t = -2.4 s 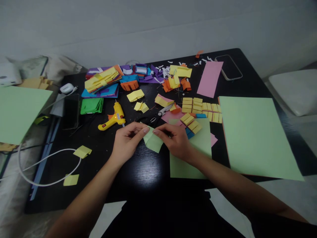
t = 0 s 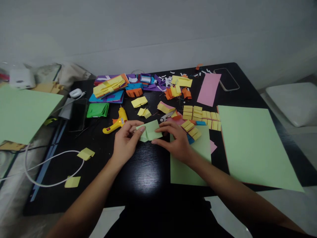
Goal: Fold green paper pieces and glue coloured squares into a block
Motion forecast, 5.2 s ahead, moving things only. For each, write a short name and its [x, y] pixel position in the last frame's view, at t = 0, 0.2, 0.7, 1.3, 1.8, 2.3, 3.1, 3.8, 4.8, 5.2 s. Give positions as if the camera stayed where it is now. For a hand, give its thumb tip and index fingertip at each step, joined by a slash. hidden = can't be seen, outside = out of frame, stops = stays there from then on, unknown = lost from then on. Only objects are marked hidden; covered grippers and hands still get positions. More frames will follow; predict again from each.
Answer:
small folded light green paper: [150, 131] [150, 131] [150, 129] [153, 124] [152, 124] [150, 125] [155, 128] [155, 143] [154, 121] [154, 125]
left hand: [146, 127]/[143, 125] [145, 127]/[145, 124] [147, 127]/[146, 125] [155, 136]/[150, 131] [154, 133]/[151, 132] [154, 134]/[154, 133] [149, 133]/[150, 132] [148, 138]/[149, 135] [153, 139]/[153, 133] [150, 136]/[155, 134]
right hand: [151, 140]/[155, 133] [152, 140]/[155, 132] [158, 133]/[155, 133] [150, 141]/[158, 134] [155, 133]/[158, 135] [158, 131]/[159, 128] [162, 133]/[158, 134] [163, 139]/[159, 129] [157, 134]/[158, 133] [154, 135]/[154, 138]

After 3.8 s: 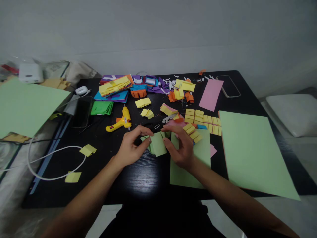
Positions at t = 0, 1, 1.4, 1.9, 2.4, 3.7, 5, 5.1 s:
small folded light green paper: [158, 143] [157, 122] [156, 126] [157, 129] stops
left hand: [150, 138]/[152, 135] [155, 139]/[156, 134] [152, 137]/[157, 134] [152, 139]/[159, 137] [152, 142]/[158, 138] [157, 134]/[149, 131] stops
right hand: [165, 139]/[163, 130] [160, 134]/[160, 133] [156, 135]/[156, 139] [157, 134]/[156, 139] [158, 132]/[157, 138] [156, 134]/[157, 138] [155, 135]/[157, 141] [155, 136]/[157, 141]

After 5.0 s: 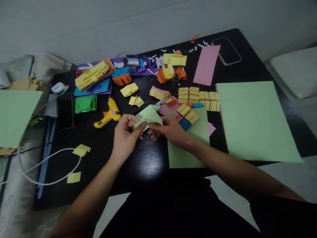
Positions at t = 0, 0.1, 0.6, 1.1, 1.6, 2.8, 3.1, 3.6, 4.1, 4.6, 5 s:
left hand: [147, 123]/[138, 123] [147, 124]/[138, 123] [147, 123]/[138, 122] [147, 123]/[138, 122] [145, 121]/[138, 119] [138, 120]/[137, 118] [138, 122]/[140, 119] [140, 121]/[142, 122] [139, 120]/[138, 116] [139, 122]/[139, 123] [139, 121]/[140, 122]
right hand: [145, 124]/[150, 130] [145, 124]/[149, 130] [145, 125]/[148, 130] [144, 124]/[149, 129] [144, 123]/[149, 129] [144, 127]/[152, 107] [150, 118]/[149, 115] [151, 116]/[155, 112] [149, 119]/[150, 114] [151, 120]/[152, 120] [149, 121]/[149, 116]

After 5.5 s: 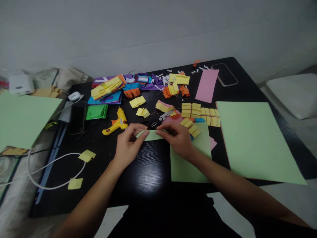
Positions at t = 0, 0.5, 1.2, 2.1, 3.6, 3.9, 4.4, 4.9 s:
small folded light green paper: [152, 135] [152, 135] [153, 132] [153, 128] [152, 134] [153, 144] [155, 146] [155, 142]
left hand: [147, 132]/[147, 129] [148, 131]/[148, 130] [147, 130]/[147, 128] [145, 127]/[145, 125] [150, 131]/[147, 135] [153, 134]/[150, 129] [153, 135]/[151, 135] [152, 134]/[151, 133]
right hand: [155, 131]/[156, 130] [154, 132]/[155, 129] [158, 127]/[157, 124] [159, 124]/[159, 125] [156, 130]/[159, 121] [154, 134]/[156, 125] [154, 135]/[155, 135] [153, 137]/[157, 125]

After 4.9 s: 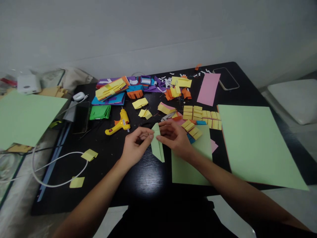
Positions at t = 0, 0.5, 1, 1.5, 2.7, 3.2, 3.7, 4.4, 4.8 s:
small folded light green paper: [157, 143] [158, 139] [156, 130] [156, 123] [150, 131] [156, 141] [156, 147] [158, 142] [158, 140]
left hand: [155, 135]/[153, 134] [155, 135]/[152, 129] [151, 136]/[152, 132] [154, 139]/[155, 134] [150, 129]/[148, 127] [154, 134]/[153, 132] [152, 136]/[156, 135] [154, 137]/[154, 136] [154, 137]/[153, 133]
right hand: [155, 138]/[159, 126] [152, 141]/[155, 135] [157, 137]/[157, 129] [155, 143]/[157, 134] [153, 143]/[155, 133] [156, 134]/[158, 130] [159, 132]/[157, 131] [158, 133]/[157, 132] [156, 136]/[160, 129]

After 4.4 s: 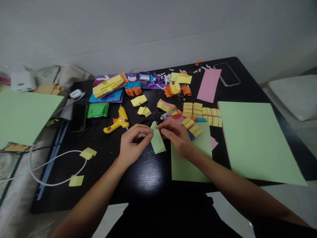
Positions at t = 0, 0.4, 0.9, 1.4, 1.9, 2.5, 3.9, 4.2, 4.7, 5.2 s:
small folded light green paper: [158, 139] [158, 137] [157, 139] [156, 136] [156, 139] [156, 139] [156, 140] [154, 145] [149, 139] [154, 128]
left hand: [153, 135]/[153, 133] [153, 135]/[152, 131] [154, 135]/[154, 130] [153, 135]/[153, 129] [152, 135]/[154, 131] [152, 135]/[154, 133] [154, 134]/[154, 131] [153, 134]/[154, 136] [146, 129]/[147, 132] [147, 127]/[150, 123]
right hand: [157, 130]/[156, 129] [155, 134]/[159, 127] [156, 133]/[158, 129] [156, 134]/[155, 128] [157, 133]/[154, 130] [157, 133]/[156, 133] [157, 132]/[157, 132] [155, 135]/[156, 135] [159, 130]/[161, 131] [160, 126]/[164, 125]

